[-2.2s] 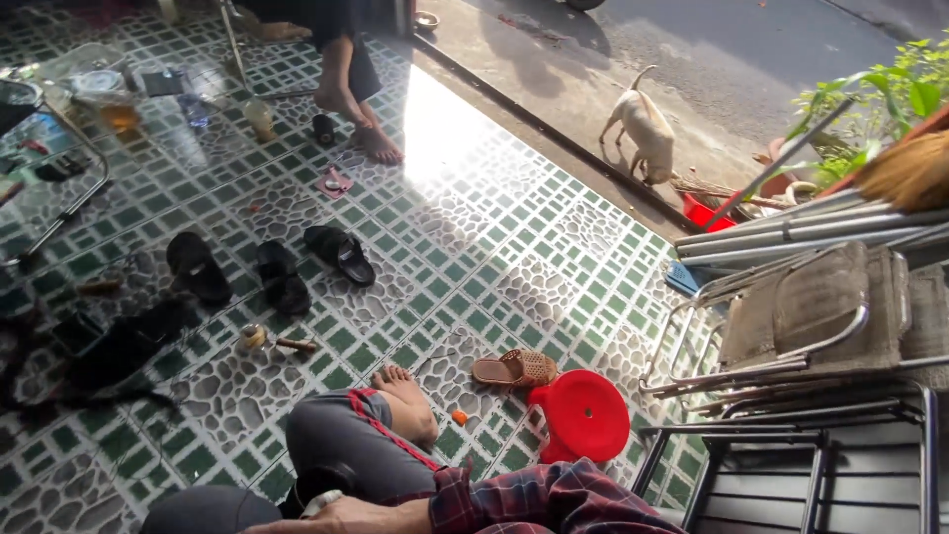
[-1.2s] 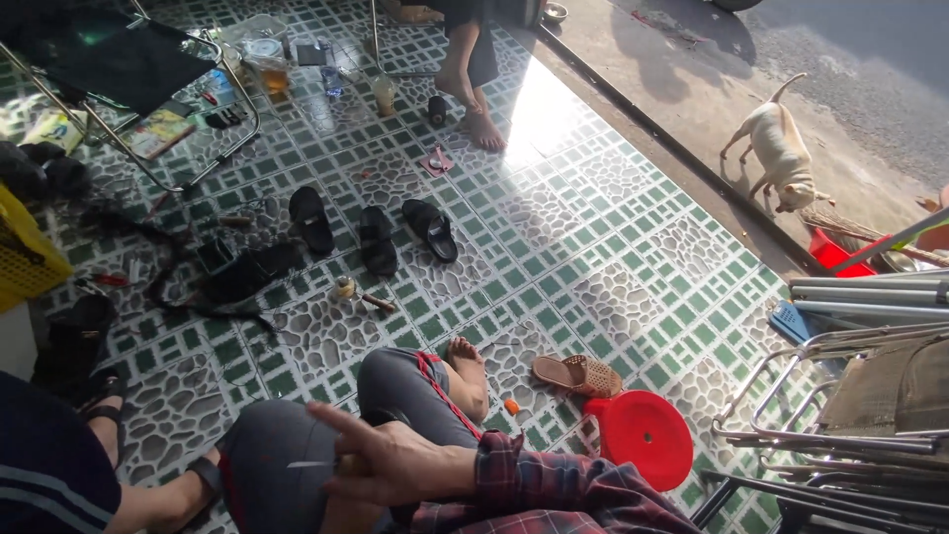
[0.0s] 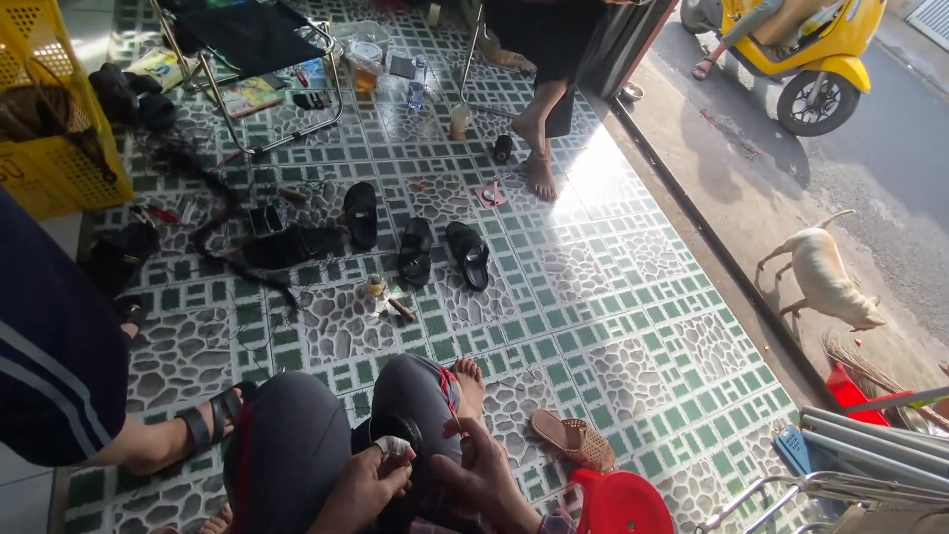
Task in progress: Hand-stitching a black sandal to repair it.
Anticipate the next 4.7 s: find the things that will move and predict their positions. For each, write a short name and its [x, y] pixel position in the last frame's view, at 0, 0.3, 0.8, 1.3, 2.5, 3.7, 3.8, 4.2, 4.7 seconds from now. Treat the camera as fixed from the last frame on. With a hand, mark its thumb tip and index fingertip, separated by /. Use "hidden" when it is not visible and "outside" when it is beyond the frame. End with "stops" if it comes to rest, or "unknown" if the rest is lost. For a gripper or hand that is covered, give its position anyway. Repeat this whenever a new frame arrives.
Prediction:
black sandal: [391, 429] [386, 437] [386, 459] [363, 453] [374, 436] [367, 430] [365, 430] [372, 440] [380, 442]
wooden-handled stitching awl: [463, 442] [447, 456] [460, 456] [475, 455] [468, 452] hidden hidden [440, 455] [454, 457]
black stitching thread: hidden hidden hidden hidden [419, 454] [440, 433] [440, 430] [412, 461] [398, 463]
left hand: [405, 475]/[411, 464] [394, 481]/[400, 469] [395, 507]/[406, 490] [381, 510]/[388, 492] [397, 482]/[399, 468] [374, 453]/[377, 439] [384, 461]/[385, 438] [404, 470]/[388, 468] [379, 484]/[378, 475]
right hand: [438, 466]/[445, 436] [429, 473]/[428, 467] [539, 417]/[551, 389] [453, 469]/[455, 434] [439, 464]/[441, 452] [625, 359]/[617, 351] [662, 349]/[651, 345] [426, 468]/[424, 448] [422, 468]/[427, 461]

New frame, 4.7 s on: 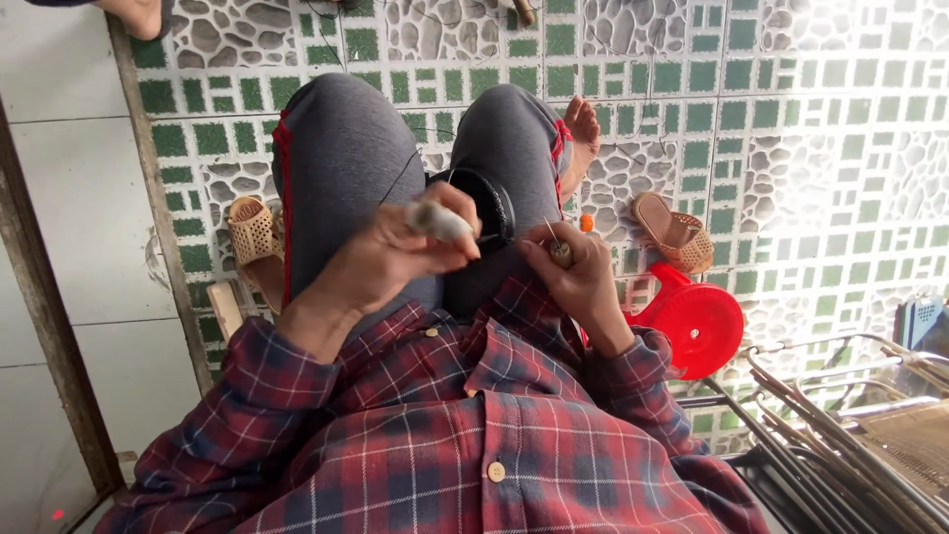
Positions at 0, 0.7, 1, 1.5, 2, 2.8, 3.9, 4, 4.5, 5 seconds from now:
black sandal: [477, 208] [481, 228] [477, 231] [456, 214] [456, 213] [457, 237] [466, 208] [461, 199] [472, 196] [483, 205]
wooden-handled stitching awl: [559, 251] [549, 251] [551, 245] [572, 240] hidden hidden hidden hidden hidden [438, 311]
black stitching thread: [497, 240] [502, 199] [496, 199] [422, 222] [367, 221] [475, 238] [342, 213] [341, 216] [489, 239] hidden
left hand: [474, 263]/[475, 253] [518, 69]/[525, 89] [495, 68]/[507, 85] [283, 201]/[280, 179] [206, 170]/[210, 171] [492, 228]/[493, 215] [460, 266]/[440, 273] [467, 282]/[466, 284] [483, 260]/[473, 254] [466, 201]/[467, 188]
right hand: [518, 250]/[525, 244] [512, 253]/[508, 255] [515, 253]/[514, 256] [565, 245]/[549, 206] [527, 259]/[508, 222] [543, 250]/[494, 228] [531, 269]/[500, 242] [530, 264]/[500, 240] [536, 264]/[504, 237] [469, 310]/[433, 269]

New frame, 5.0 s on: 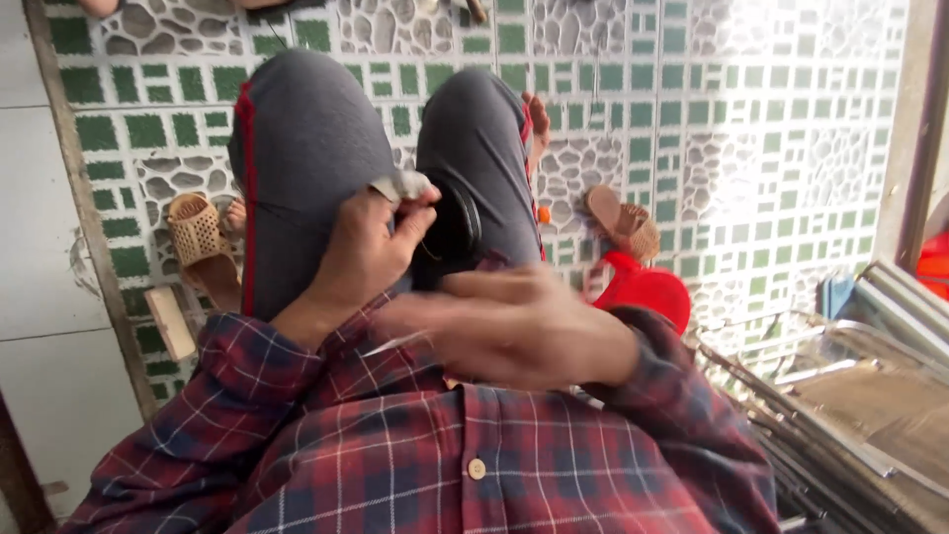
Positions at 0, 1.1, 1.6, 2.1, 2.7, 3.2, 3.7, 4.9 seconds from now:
black sandal: [451, 220] [435, 199] [424, 205] [428, 206] [428, 207] [426, 251] [435, 248] [417, 240]
wooden-handled stitching awl: [415, 335] [542, 260] [497, 276] [490, 265] [495, 256] [500, 249] [504, 256] hidden
black stitching thread: hidden [316, 218] [307, 228] [452, 243] [507, 234] [445, 229] [472, 209] [391, 260]
left hand: [433, 217]/[433, 204] [454, 251]/[450, 259] [452, 252]/[447, 266] [435, 238]/[435, 254] [437, 244]/[439, 234] [418, 236]/[423, 213] [485, 89]/[482, 115] [341, 215]/[338, 195]
right hand: [446, 331]/[406, 293] [498, 267]/[498, 258] [484, 292]/[486, 270] [492, 287]/[479, 263] [755, 243]/[773, 214] [473, 261]/[479, 255] [476, 272]/[474, 269] [499, 283]/[469, 254]

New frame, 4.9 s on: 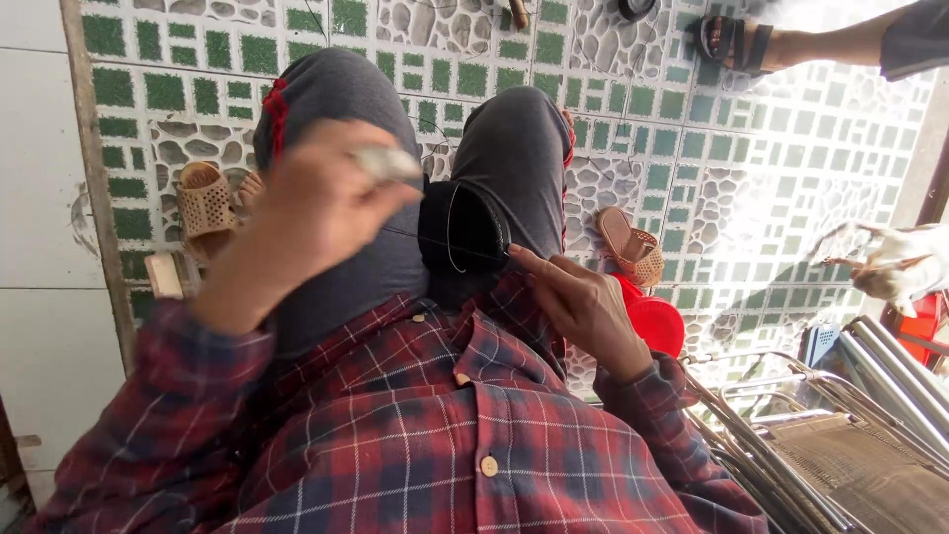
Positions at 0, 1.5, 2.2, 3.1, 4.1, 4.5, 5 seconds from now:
black sandal: [466, 227] [484, 267] [484, 213] stops
wooden-handled stitching awl: hidden hidden hidden [591, 300] [537, 273] [517, 286] [534, 274]
black stitching thread: [442, 243] [331, 211] [360, 218] [371, 224] [499, 254] [493, 256] [547, 239]
left hand: [401, 190]/[402, 170] [518, 252]/[488, 245] [506, 279]/[503, 279] [484, 261]/[479, 257] [484, 249]/[475, 265] [479, 250]/[475, 265] [482, 250]/[484, 240]
right hand: [537, 283]/[515, 250] [535, 289]/[522, 262] [545, 276]/[521, 258] [556, 305]/[564, 275] [548, 288]/[539, 269] [525, 310]/[518, 285] [894, 234]/[900, 213]

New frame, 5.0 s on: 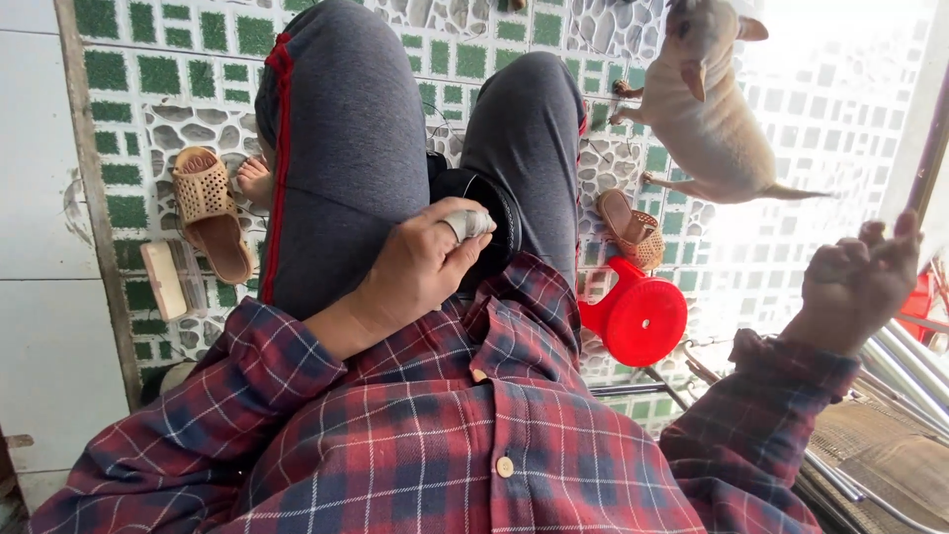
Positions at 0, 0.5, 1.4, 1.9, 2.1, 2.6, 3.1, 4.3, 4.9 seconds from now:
black sandal: [483, 205] [485, 213] [486, 249] [481, 244] [481, 244] [479, 255] [475, 262] [467, 227] [477, 255]
wooden-handled stitching awl: [536, 266] [552, 254] [563, 267] [616, 282] [693, 281] [544, 279] [554, 276] hidden hidden
black stitching thread: [549, 230] [385, 222] [517, 222] [520, 263] [524, 268] [509, 251] [511, 238] [361, 248] [481, 264]
left hand: [484, 242]/[486, 232] [492, 274]/[493, 264] [562, 88]/[559, 113] [474, 263]/[491, 245] [468, 273]/[449, 253] [492, 213]/[494, 239] [532, 157]/[530, 188] [168, 181]/[156, 172] [504, 248]/[471, 228]
right hand: [900, 225]/[906, 204] [534, 262]/[542, 250] [531, 276]/[527, 276] [581, 291]/[578, 262] [648, 281]/[651, 263] [510, 285]/[518, 266] [507, 280]/[505, 269] [540, 287]/[520, 254] [542, 291]/[518, 258]

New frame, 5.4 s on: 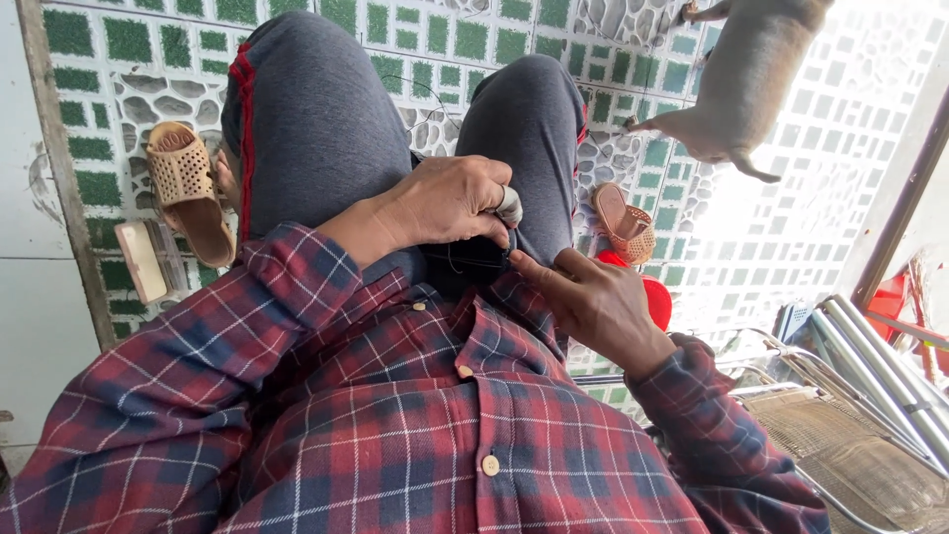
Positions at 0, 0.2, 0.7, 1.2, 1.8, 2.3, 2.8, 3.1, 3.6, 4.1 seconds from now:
black sandal: [472, 252] [469, 255] [500, 192] [494, 192] [473, 206] [491, 184] [497, 176] [486, 176] [487, 183] [484, 190]
wooden-handled stitching awl: hidden hidden hidden hidden hidden [581, 252] [553, 264] [530, 253] [542, 246] [553, 239]
black stitching thread: [477, 261] [479, 264] hidden hidden [528, 239] [527, 228] [514, 239] [496, 228] [507, 223] [511, 232]
left hand: [509, 248]/[483, 225] [513, 250]/[480, 222] [469, 264]/[466, 238] [470, 234]/[478, 224] [481, 225]/[474, 222] [484, 243]/[463, 236] [511, 237]/[495, 247] [493, 229]/[485, 242] [484, 217]/[479, 226] [487, 239]/[466, 240]
right hand: [549, 282]/[514, 255] [542, 290]/[510, 258] [529, 273]/[521, 230] [529, 257]/[511, 221] [592, 269]/[572, 249] [557, 252]/[561, 228] [512, 260]/[521, 247] [514, 270]/[524, 238] [671, 195]/[662, 173] [537, 239]/[546, 208]

